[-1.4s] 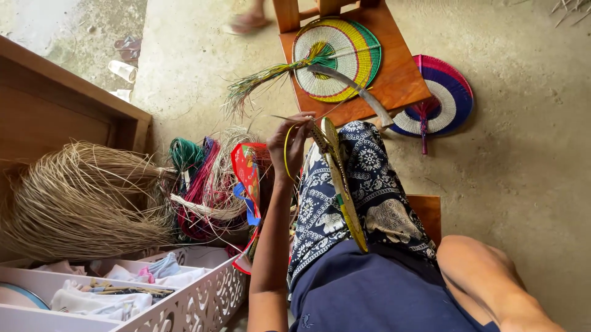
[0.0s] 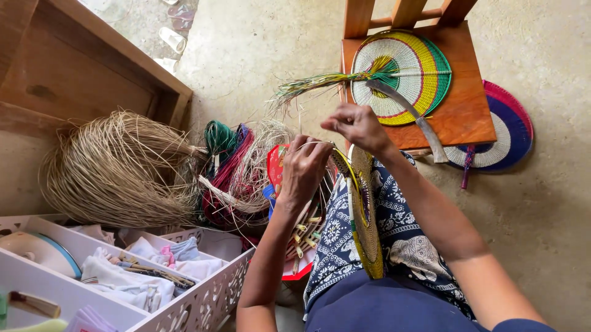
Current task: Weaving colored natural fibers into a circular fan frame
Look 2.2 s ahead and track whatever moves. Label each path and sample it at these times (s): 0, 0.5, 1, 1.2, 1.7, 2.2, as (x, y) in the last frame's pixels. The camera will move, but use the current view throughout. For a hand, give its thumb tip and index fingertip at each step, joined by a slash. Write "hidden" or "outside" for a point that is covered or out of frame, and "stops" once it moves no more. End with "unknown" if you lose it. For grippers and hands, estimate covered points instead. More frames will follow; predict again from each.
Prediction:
yellow fiber strand: (334, 150) (307, 150) (332, 155) (327, 146) (301, 148) (293, 143)
left hand: (329, 146)/(331, 148) (338, 142)/(335, 144) (332, 143)/(333, 145) (326, 141)/(326, 143) (326, 138)/(323, 140) (325, 136)/(321, 139)
right hand: (323, 126)/(329, 130) (338, 153)/(335, 148) (318, 114)/(323, 119) (328, 117)/(337, 130) (326, 131)/(326, 128) (327, 150)/(326, 140)

